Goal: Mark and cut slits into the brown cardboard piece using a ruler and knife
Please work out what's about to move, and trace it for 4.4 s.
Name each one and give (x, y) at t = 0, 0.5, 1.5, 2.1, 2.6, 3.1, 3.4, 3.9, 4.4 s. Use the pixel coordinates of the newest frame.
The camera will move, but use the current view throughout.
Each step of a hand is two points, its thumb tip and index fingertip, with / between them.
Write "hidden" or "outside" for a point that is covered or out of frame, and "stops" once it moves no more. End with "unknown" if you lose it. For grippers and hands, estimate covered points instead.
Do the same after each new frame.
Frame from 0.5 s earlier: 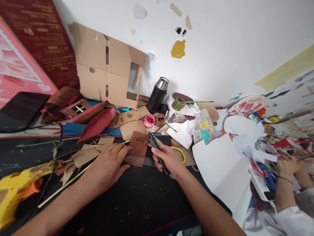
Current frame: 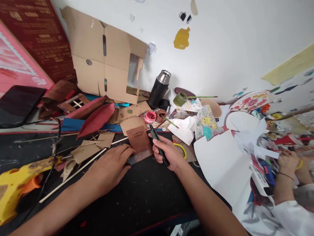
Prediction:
brown painted cardboard piece: (140, 143) (140, 143) (142, 147) (142, 149) (139, 155) stops
clear plastic ruler: (137, 157) (142, 165) (139, 176) (139, 176) (139, 176) (140, 157) (144, 161) (141, 161) (143, 156)
black and green utility knife: (159, 146) (163, 152) (161, 162) (164, 162) (161, 159) (162, 153) (163, 153) (158, 158) (164, 156)
left hand: (126, 163)/(135, 155) (131, 164)/(139, 164) (127, 141)/(150, 132) (129, 150)/(142, 137) (125, 151)/(131, 132) (135, 166)/(145, 159) (135, 160)/(141, 154) (139, 163)/(143, 161) (146, 154)/(147, 156)
right hand: (153, 139)/(149, 136) (156, 158)/(158, 158) (158, 170)/(159, 169) (158, 169)/(159, 168) (158, 166)/(159, 166) (161, 158)/(164, 158) (163, 159)/(166, 159) (157, 165)/(159, 163) (163, 161)/(167, 161)

